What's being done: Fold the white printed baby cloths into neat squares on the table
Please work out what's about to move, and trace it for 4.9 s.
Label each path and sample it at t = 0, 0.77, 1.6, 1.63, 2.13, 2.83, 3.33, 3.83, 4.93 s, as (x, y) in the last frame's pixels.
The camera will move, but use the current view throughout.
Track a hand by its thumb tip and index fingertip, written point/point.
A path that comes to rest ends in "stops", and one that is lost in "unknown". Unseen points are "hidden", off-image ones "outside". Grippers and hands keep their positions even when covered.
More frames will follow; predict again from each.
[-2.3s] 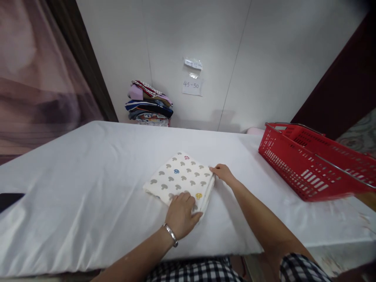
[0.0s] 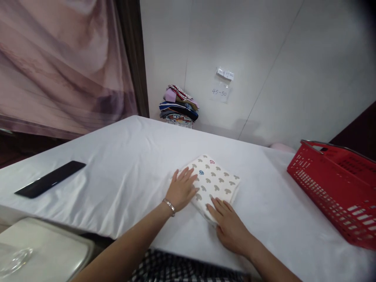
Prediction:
white printed baby cloth: (214, 183) (204, 186) (206, 188) (207, 188) (204, 176) stops
left hand: (194, 187)/(196, 176) (197, 193)/(197, 182) (182, 182)/(176, 173) (183, 182)/(175, 173) (189, 155)/(184, 149) (198, 190)/(198, 181) (200, 191)/(202, 188) (198, 198)/(200, 191) (203, 192)/(204, 190)
right hand: (221, 227)/(207, 205) (209, 174)/(213, 163) unknown

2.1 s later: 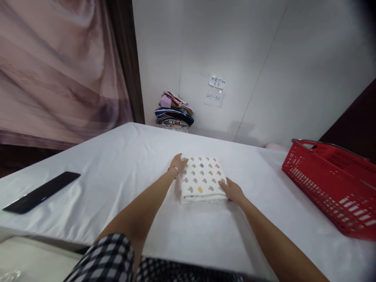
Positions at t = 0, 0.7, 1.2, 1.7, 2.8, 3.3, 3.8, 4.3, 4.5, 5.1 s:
left hand: (187, 159)/(182, 153) (198, 193)/(198, 184) (199, 194)/(202, 191) (199, 201)/(200, 194) (203, 195)/(204, 193) (209, 198)/(208, 194) (212, 196)/(211, 194) (197, 200)/(201, 196) (190, 200)/(195, 196) (212, 190)/(210, 182)
right hand: (221, 181)/(223, 180) (239, 184)/(234, 186) (230, 193)/(224, 187) (229, 200)/(222, 192) (229, 196)/(224, 193) (223, 199)/(218, 194) (228, 197)/(222, 194) (225, 201)/(218, 196) (225, 200)/(216, 197) (231, 191)/(228, 186)

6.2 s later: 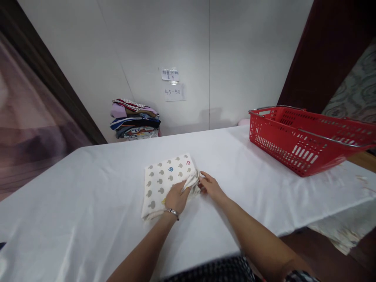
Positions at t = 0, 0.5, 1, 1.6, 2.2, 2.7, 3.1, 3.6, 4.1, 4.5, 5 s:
white printed baby cloth: (168, 183) (169, 183) (169, 183) (172, 181) (173, 183) (174, 183) (169, 188) (174, 184) (173, 184) (173, 185) (176, 183)
left hand: (188, 186)/(190, 181) (185, 182)/(186, 179) (186, 182)/(187, 177) (196, 191)/(199, 180) (197, 197)/(199, 185) (168, 205)/(165, 194) (149, 203)/(150, 199) (152, 207)/(154, 199) (151, 210)/(153, 199) (160, 206)/(156, 201) (159, 210)/(156, 203)
right hand: (200, 177)/(200, 172) (202, 184)/(201, 172) (196, 186)/(198, 175) (200, 189)/(197, 178) (202, 180)/(204, 173) (204, 184)/(204, 176) (187, 184)/(184, 173) (178, 181)/(180, 173) (168, 182)/(171, 173) unknown

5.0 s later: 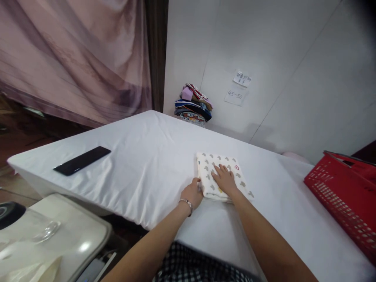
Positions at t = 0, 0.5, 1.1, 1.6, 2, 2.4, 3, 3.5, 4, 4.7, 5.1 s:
white printed baby cloth: (222, 177) (220, 175) (217, 177) (218, 177) (208, 168) (207, 165) (201, 163) stops
left hand: (203, 190)/(200, 183) (214, 178)/(212, 167) (208, 178)/(207, 169) (206, 173)/(196, 165) (193, 155)/(191, 147) (208, 177)/(206, 167) (175, 175)/(184, 167) (213, 185)/(216, 178) (218, 186)/(217, 182) (215, 185)/(215, 182) (223, 182)/(224, 183)
right hand: (214, 174)/(215, 167) (213, 174)/(214, 167) (225, 175)/(226, 167) (234, 174)/(234, 168) (229, 178)/(228, 168) (238, 171)/(236, 165) (232, 181)/(227, 172) (227, 179)/(223, 176) stops

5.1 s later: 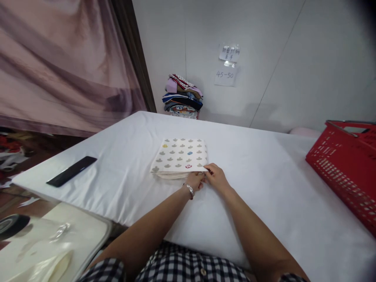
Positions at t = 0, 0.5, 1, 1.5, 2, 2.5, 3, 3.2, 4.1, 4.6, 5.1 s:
white printed baby cloth: (181, 157) (180, 157) (180, 159) (180, 160) (179, 160) (180, 160) (182, 162) (183, 163) (178, 163) stops
left hand: (204, 174)/(207, 174) (204, 171)/(205, 173) (202, 174)/(204, 178) (201, 175)/(204, 179) (201, 176)/(201, 181) (202, 180)/(202, 184) (204, 185)/(203, 195) (205, 186)/(205, 193) (209, 198)/(210, 193) (196, 185)/(195, 182) (192, 176)/(191, 179)
right hand: (206, 172)/(202, 170) (212, 160)/(210, 158) (204, 141)/(204, 140) (200, 139)/(201, 143) (197, 138)/(203, 143) (198, 139)/(205, 145) (200, 140)/(205, 146) (201, 140)/(203, 147) (204, 171)/(209, 164) stops

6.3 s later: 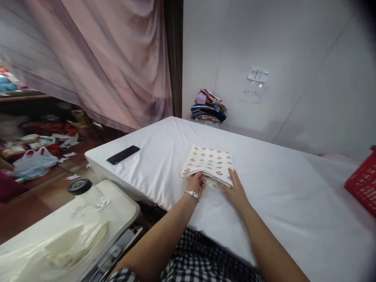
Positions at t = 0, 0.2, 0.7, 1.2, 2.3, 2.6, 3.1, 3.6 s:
left hand: (203, 171)/(201, 174) (202, 172)/(200, 170) (189, 164)/(188, 162) (179, 168)/(178, 166) (184, 164)/(182, 168) (187, 165)/(183, 169) (188, 163)/(184, 167) (188, 160)/(186, 163)
right hand: (222, 184)/(230, 169) (223, 185)/(229, 170) (227, 186)/(220, 178) (223, 186)/(216, 178) (222, 186)/(215, 180) (226, 186)/(219, 181) (233, 175)/(233, 171) (227, 164)/(233, 161)

